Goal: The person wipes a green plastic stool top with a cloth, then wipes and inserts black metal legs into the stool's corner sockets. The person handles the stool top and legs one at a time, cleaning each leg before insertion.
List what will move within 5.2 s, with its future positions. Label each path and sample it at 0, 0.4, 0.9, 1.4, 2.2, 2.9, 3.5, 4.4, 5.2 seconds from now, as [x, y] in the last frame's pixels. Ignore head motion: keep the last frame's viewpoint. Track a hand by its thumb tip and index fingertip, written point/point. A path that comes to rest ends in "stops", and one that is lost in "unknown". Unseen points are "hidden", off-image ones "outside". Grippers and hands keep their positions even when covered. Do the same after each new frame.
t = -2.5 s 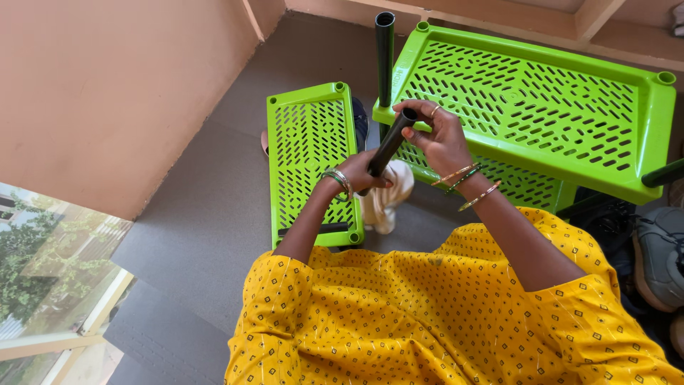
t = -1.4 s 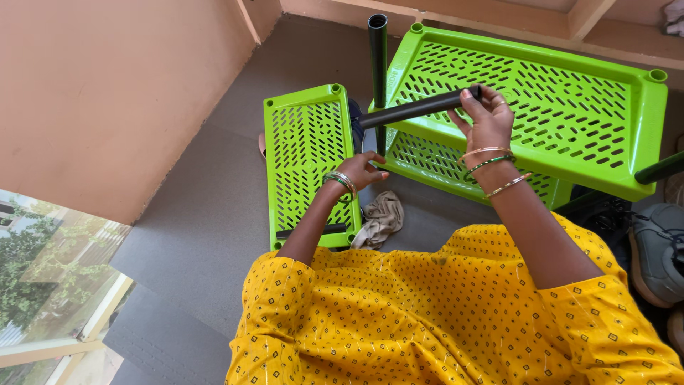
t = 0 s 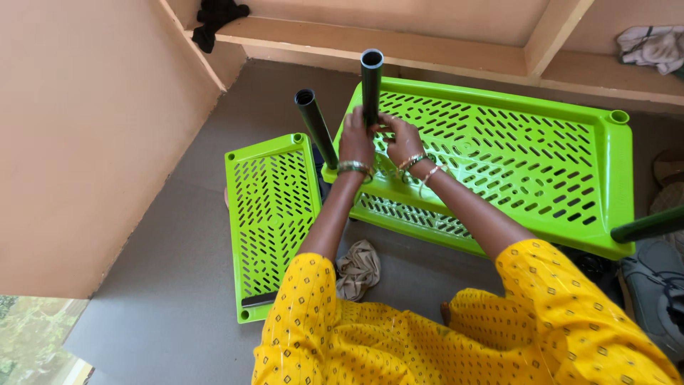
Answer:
black tube leg: [371, 92] [381, 4] outside outside [382, 16] hidden hidden hidden hidden
black tube leg: [263, 299] [263, 299] [263, 299] [263, 299] [263, 299] [263, 299] [268, 300] [321, 323] outside
beige cloth: [358, 269] [358, 269] [358, 269] [358, 269] [358, 269] [358, 269] [358, 269] [349, 297] [349, 325]
left hand: [372, 125]/[365, 111] [365, 83]/[358, 63] [372, 68]/[360, 54] [372, 61]/[361, 47] [363, 70]/[357, 53] [349, 137]/[341, 115] [287, 306]/[290, 296] [354, 309]/[347, 321] [306, 378]/[340, 354]
right hand: [388, 139]/[373, 114] [383, 107]/[371, 67] [379, 102]/[373, 61] [378, 110]/[378, 70] [379, 110]/[375, 75] [357, 131]/[348, 100] [308, 300]/[295, 290] [321, 302]/[327, 280] [365, 359]/[397, 331]

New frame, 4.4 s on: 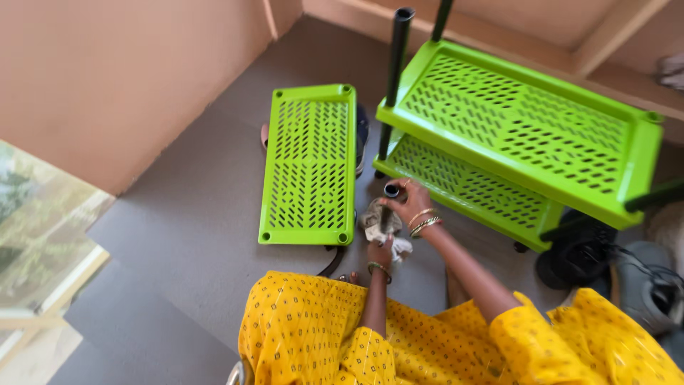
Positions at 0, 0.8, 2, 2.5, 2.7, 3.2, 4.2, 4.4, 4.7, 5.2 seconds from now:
black tube leg: [387, 210] [518, 268] [467, 263] [461, 312] [478, 282] [487, 265] [493, 263] [479, 243] [479, 259] [465, 253]
beige cloth: [383, 229] [425, 222] [408, 233] [389, 221] [396, 218] [412, 205] [417, 229] [417, 227] [414, 234] [431, 236]
left hand: [395, 229]/[385, 241] [435, 172]/[455, 167] [419, 178]/[413, 169] [388, 159]/[388, 151] [417, 185]/[408, 160] [415, 184]/[424, 172] [458, 214]/[426, 174] [457, 207]/[425, 173] [455, 205]/[436, 170] [463, 200]/[441, 156]
right hand: [382, 201]/[390, 185] [474, 171]/[503, 150] [433, 176]/[431, 150] [416, 207]/[405, 183] [449, 177]/[444, 153] [454, 176]/[463, 152] [456, 179]/[465, 152] [460, 166]/[463, 139] [459, 166]/[470, 148] [482, 155]/[476, 141]

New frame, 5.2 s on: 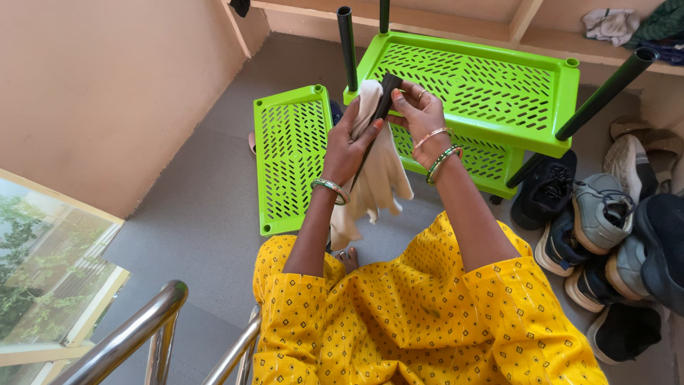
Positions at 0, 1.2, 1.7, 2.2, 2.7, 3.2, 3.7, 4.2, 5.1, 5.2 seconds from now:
black tube leg: [371, 137] [379, 137] [381, 131] [388, 129] [383, 123] [384, 123] [387, 120] [374, 125] [384, 125] [384, 127]
beige cloth: [374, 171] [360, 173] [362, 164] [370, 177] [372, 165] [383, 169] [374, 163] [370, 176] [374, 170] [371, 164]
left hand: [382, 123]/[364, 94] [369, 118]/[365, 105] [371, 133]/[363, 121] [387, 145]/[370, 129] [383, 128]/[377, 114] [371, 117]/[376, 109] [380, 130]/[379, 120] [363, 117]/[365, 111] [370, 117]/[365, 108] [367, 115]/[362, 106]
right hand: [395, 91]/[392, 84] [380, 99]/[385, 84] [384, 105]/[395, 89] [384, 100]/[398, 90] [383, 105]/[384, 98] [385, 99]/[396, 93] [387, 96]/[397, 91] [379, 103]/[387, 90] [371, 115]/[386, 91] [370, 114]/[388, 91]

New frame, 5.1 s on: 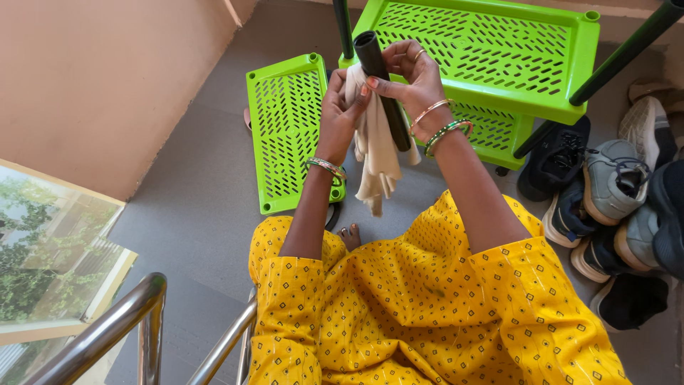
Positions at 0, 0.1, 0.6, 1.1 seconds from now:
left hand: [369, 86]/[364, 76] [365, 84]/[360, 74] [391, 110]/[381, 97] [391, 105]/[383, 90]
right hand: [370, 84]/[387, 55] [369, 83]/[388, 55] [387, 63]/[395, 47] [395, 53]/[413, 44]

